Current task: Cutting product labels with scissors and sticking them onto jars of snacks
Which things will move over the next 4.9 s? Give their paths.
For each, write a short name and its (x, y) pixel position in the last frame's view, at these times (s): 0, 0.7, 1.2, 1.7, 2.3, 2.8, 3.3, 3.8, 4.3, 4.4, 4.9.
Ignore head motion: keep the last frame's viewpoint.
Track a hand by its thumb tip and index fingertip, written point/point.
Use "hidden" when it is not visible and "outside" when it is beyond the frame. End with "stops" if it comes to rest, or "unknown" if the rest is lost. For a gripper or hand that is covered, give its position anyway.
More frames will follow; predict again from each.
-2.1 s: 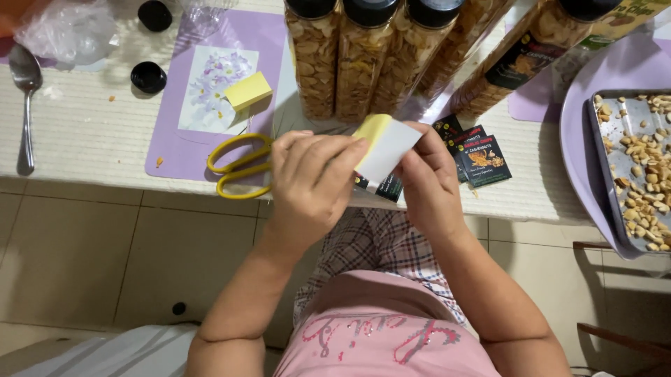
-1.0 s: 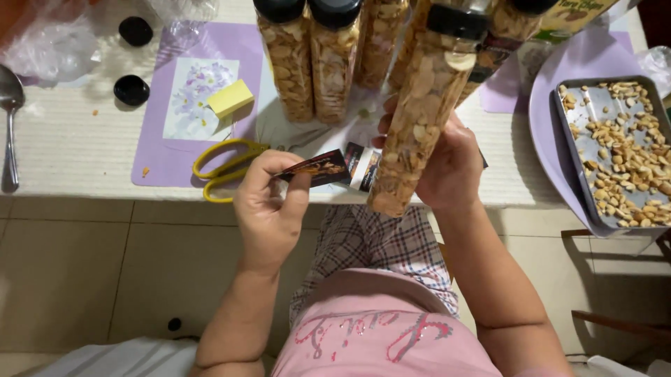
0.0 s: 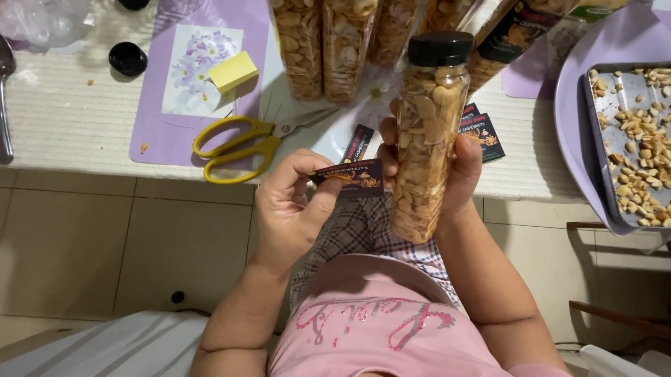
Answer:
clear snack jar with black lid: (428, 138) (391, 141) (392, 122) (391, 126) (391, 126) (392, 127) (391, 128) (392, 115) (385, 124) (386, 130) (381, 131)
black garlic chips label: (351, 179) (358, 110) (397, 115) (402, 113) (402, 116) (402, 117) (400, 118) (399, 117) (385, 150) (383, 160) (385, 161)
left hand: (338, 178)/(331, 174) (348, 121)/(339, 125) (381, 121)/(359, 135) (386, 123)/(359, 134) (393, 128)/(355, 131) (390, 127)/(355, 131) (390, 129)/(354, 131) (388, 127)/(349, 132) (381, 153)/(347, 79) (389, 167)/(351, 77) (389, 166)/(353, 70)
right hand: (471, 147)/(392, 110) (437, 115)/(380, 89) (430, 123)/(389, 95) (410, 128)/(385, 102) (424, 134)/(389, 109) (410, 136)/(389, 105) (409, 138)/(389, 109) (403, 138)/(393, 110) (390, 164)/(397, 99) (383, 171)/(385, 105) (388, 173)/(378, 120)

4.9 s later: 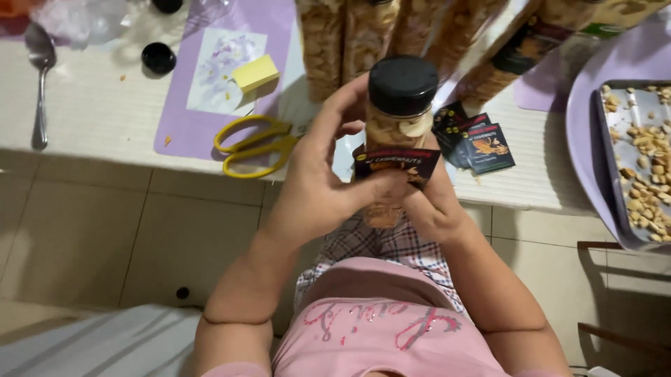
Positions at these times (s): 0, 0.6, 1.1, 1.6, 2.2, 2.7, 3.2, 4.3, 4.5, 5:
clear snack jar with black lid: (394, 138) (385, 147) (393, 141) (396, 143) (408, 136) (405, 141) (430, 114) (431, 112) (433, 120) (434, 123)
black garlic chips label: (396, 168) (388, 174) (399, 165) (398, 166) (418, 142) (416, 144) (433, 117) (430, 127) (433, 139) (428, 140)
left hand: (400, 173)/(371, 80) (407, 165)/(380, 100) (379, 148)/(370, 83) (398, 152)/(369, 69) (395, 186)/(388, 183) (390, 167)/(407, 144) (239, 104)/(237, 115) (457, 201)/(434, 135) (449, 195)/(422, 111) (408, 200)/(390, 121)
right hand: (398, 179)/(391, 128) (390, 182)/(393, 129) (399, 180)/(394, 144) (412, 152)/(404, 107) (429, 115)/(412, 95) (419, 121)/(401, 96) (442, 104)/(440, 65) (436, 132)/(437, 84) (427, 135)/(428, 88) (441, 135)/(438, 88)

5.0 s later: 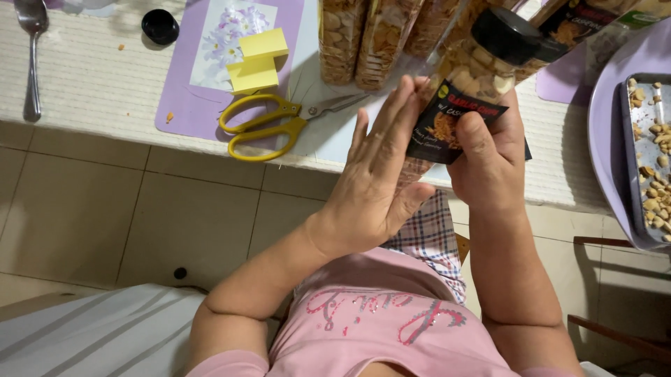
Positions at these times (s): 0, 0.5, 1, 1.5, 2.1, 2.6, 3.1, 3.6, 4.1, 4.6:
clear snack jar with black lid: (461, 105) (435, 117) (444, 114) (450, 117) (436, 103) (442, 104) (447, 105) (444, 100) (459, 100) (454, 101)
black garlic chips label: (454, 124) (428, 146) (437, 144) (438, 150) (429, 126) (431, 125) (434, 125) (430, 115) (447, 114) (443, 111)
left hand: (431, 186)/(416, 101) (433, 187)/(404, 82) (438, 198)/(413, 114) (431, 190)/(425, 115) (403, 145)/(388, 84) (403, 153)/(390, 88) (406, 148)/(396, 84) (401, 136)/(392, 76) (416, 137)/(403, 68) (416, 131)/(408, 68)
right hand: (470, 117)/(467, 68) (434, 143)/(430, 85) (452, 137)/(443, 86) (455, 140)/(445, 85) (438, 117)/(443, 54) (468, 120)/(465, 60) (475, 120)/(471, 54) (450, 148)/(455, 72) (460, 148)/(466, 71) (468, 128)/(473, 71)

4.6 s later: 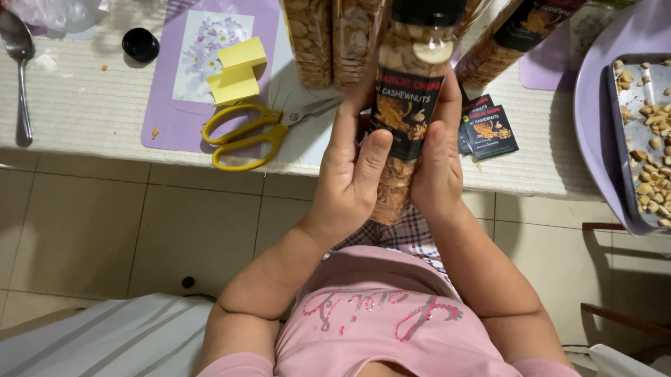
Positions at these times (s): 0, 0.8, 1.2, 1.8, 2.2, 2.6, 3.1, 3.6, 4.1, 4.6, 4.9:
clear snack jar with black lid: (407, 103) (422, 95) (649, 56) (587, 31) (588, 29) (556, 38) stops
black garlic chips label: (404, 112) (412, 124) (638, 62) (590, 28) (593, 27) (576, 30) stops
black garlic chips label with yellow backing: (491, 132) (491, 132) (491, 132) (491, 132) (491, 132) (491, 132) (501, 130) (491, 134) (518, 124) (417, 142) (408, 131)
left hand: (384, 133)/(374, 70) (395, 146)/(367, 79) (392, 142)/(376, 71) (369, 136)/(355, 89) (378, 149)/(367, 108) (379, 143)/(369, 102) (374, 141)/(368, 110) (401, 141)/(402, 113) (403, 140)/(403, 115) (395, 128)/(397, 120) (370, 120)/(377, 114)
right hand: (441, 125)/(445, 66) (404, 179)/(415, 88) (573, 85)/(629, 45) (554, 56)/(583, 10) (554, 61)/(592, 8) (576, 64)/(652, 34) (489, 124)/(484, 104) (482, 134)/(510, 97) (522, 112)/(538, 92) (400, 125)/(406, 110) (381, 118)/(391, 102)

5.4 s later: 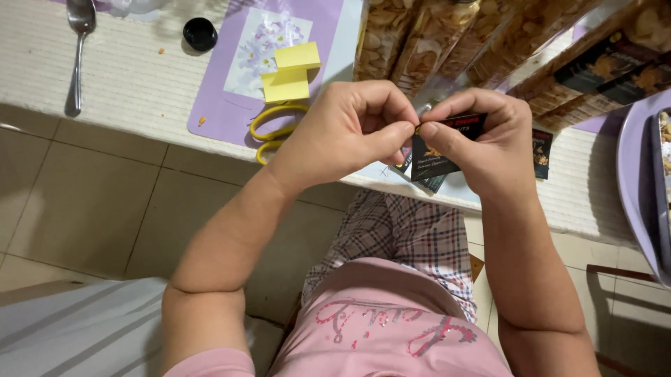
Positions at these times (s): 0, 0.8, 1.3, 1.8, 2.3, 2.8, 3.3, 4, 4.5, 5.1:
black garlic chips label with yellow backing: (447, 147) (450, 146) (452, 144) (461, 142) (463, 147) (465, 150) (476, 150) (469, 161) stops
left hand: (413, 129)/(421, 129) (416, 128)/(417, 138) (416, 130)/(417, 137) (412, 132)/(412, 136) (414, 136)/(413, 141) (423, 138)/(418, 144) (420, 133)/(428, 135) (431, 144)/(432, 158) (430, 143)/(432, 154) (437, 145)/(431, 155)
right hand: (414, 130)/(429, 117) (419, 126)/(432, 122) (423, 123)/(433, 121) (428, 122)/(435, 126) (426, 130)/(438, 128) (429, 133)/(442, 129) (433, 132)/(443, 136) (432, 147)/(446, 143) (433, 145)/(446, 142) (437, 144)/(449, 141)

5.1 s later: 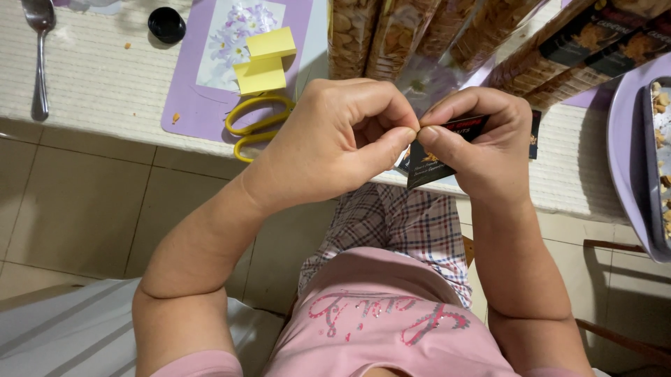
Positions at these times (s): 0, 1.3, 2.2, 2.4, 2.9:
black garlic chips label with yellow backing: (446, 150) (444, 152) (439, 153) (425, 99) (377, 115)
left hand: (413, 133)/(407, 144) (400, 137)/(400, 144) (395, 138)/(395, 150) (395, 132)/(389, 139) (392, 157)/(394, 158)
right hand: (417, 130)/(430, 126) (414, 134)/(426, 130) (407, 147)/(423, 134) (412, 125)/(466, 70) (405, 159)/(412, 126)

